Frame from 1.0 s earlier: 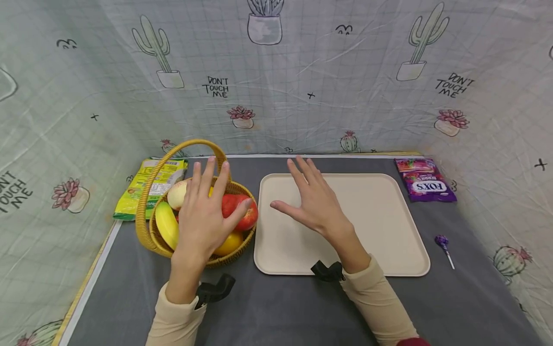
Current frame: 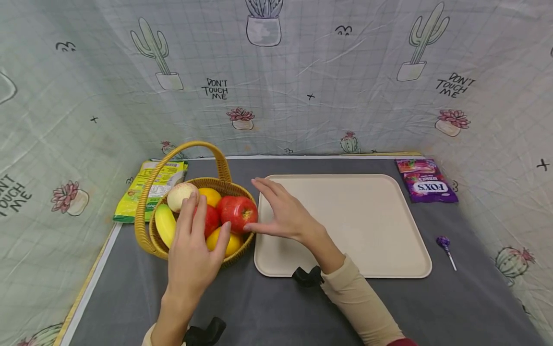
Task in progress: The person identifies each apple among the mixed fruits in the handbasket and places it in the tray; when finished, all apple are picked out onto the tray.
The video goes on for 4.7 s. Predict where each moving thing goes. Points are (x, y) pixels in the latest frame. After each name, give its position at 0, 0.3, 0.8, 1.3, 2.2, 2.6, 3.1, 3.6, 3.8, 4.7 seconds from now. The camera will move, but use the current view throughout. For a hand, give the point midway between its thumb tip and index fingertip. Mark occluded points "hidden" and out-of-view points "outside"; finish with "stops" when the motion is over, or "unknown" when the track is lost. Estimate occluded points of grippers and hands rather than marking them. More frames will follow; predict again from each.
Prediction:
red apple: (239, 213) (239, 213) (239, 213) (239, 213) (241, 214) (241, 214) (245, 209) (252, 196) (254, 192) (271, 179)
left hand: (214, 213) (215, 232) (213, 253) (206, 265) (197, 265) (193, 264) stops
right hand: (247, 205) (241, 212) (237, 217) (236, 217) (235, 218) (234, 218) (237, 211) (243, 196) (247, 190) (268, 179)

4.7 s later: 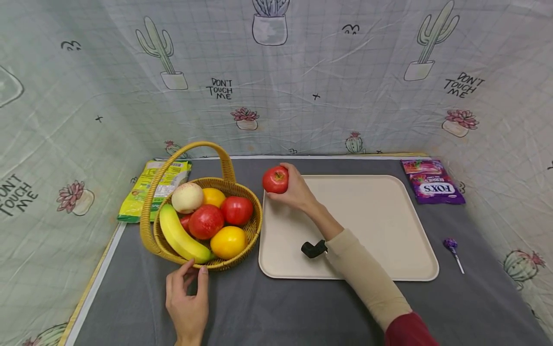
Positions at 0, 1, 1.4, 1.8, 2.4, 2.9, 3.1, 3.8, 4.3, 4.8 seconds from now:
right hand: (272, 179) (273, 182) (271, 184) (271, 182) (270, 170) (259, 174) (253, 178) (221, 199) (204, 212) (199, 220)

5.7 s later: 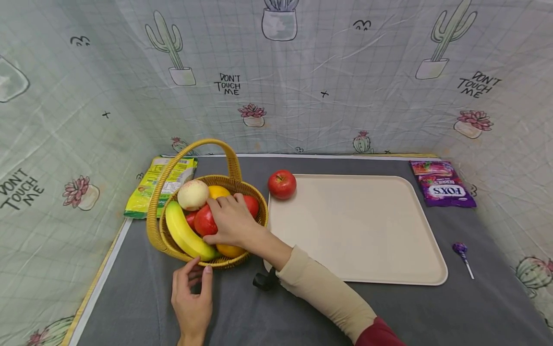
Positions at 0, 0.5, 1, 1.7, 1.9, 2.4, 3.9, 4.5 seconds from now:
red apple: (208, 220) (209, 218) (215, 218) (222, 220) (224, 221) (227, 223) stops
right hand: (203, 219) (205, 218) (211, 219) (217, 221) (218, 223) (221, 226) stops

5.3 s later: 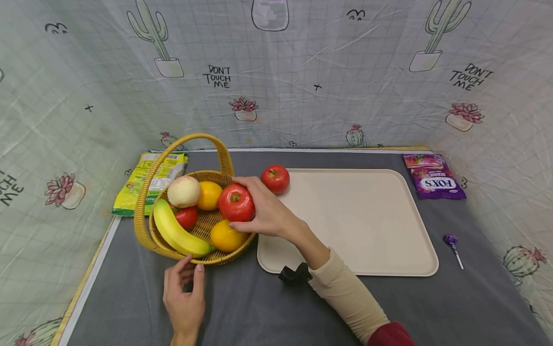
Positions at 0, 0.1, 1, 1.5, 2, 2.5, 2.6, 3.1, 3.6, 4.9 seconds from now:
red apple: (236, 204) (240, 201) (278, 171) (298, 164) (308, 169) (309, 174) (309, 175) stops
right hand: (229, 203) (232, 199) (273, 169) (294, 163) (304, 168) (306, 173) (306, 174) (307, 174) (303, 163) (238, 184)

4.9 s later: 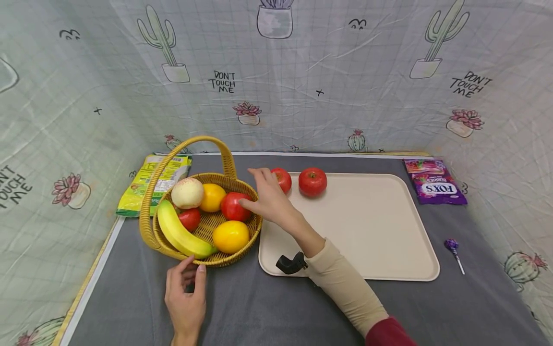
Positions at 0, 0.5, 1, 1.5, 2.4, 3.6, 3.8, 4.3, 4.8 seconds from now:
red apple: (236, 207) (236, 207) (233, 205) (229, 203) (228, 201) (232, 201) (235, 200) (242, 203) (257, 199)
right hand: (241, 185) (230, 197) (228, 203) (225, 204) (223, 201) (224, 202) (228, 202) (239, 205) (253, 199)

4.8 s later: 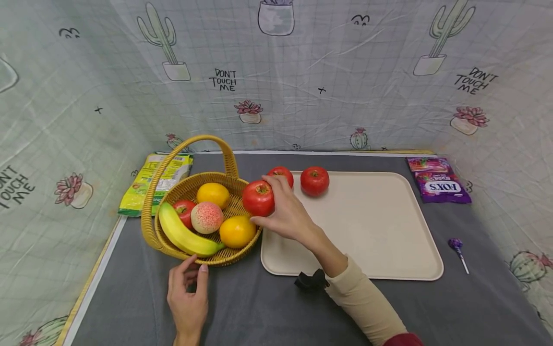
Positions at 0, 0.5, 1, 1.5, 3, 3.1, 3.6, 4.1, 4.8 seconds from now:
red apple: (259, 198) (280, 183) (312, 167) (341, 164) (352, 180) stops
right hand: (255, 198) (277, 184) (309, 166) (339, 161) (351, 179) (350, 179) (349, 180) (349, 174) (337, 155)

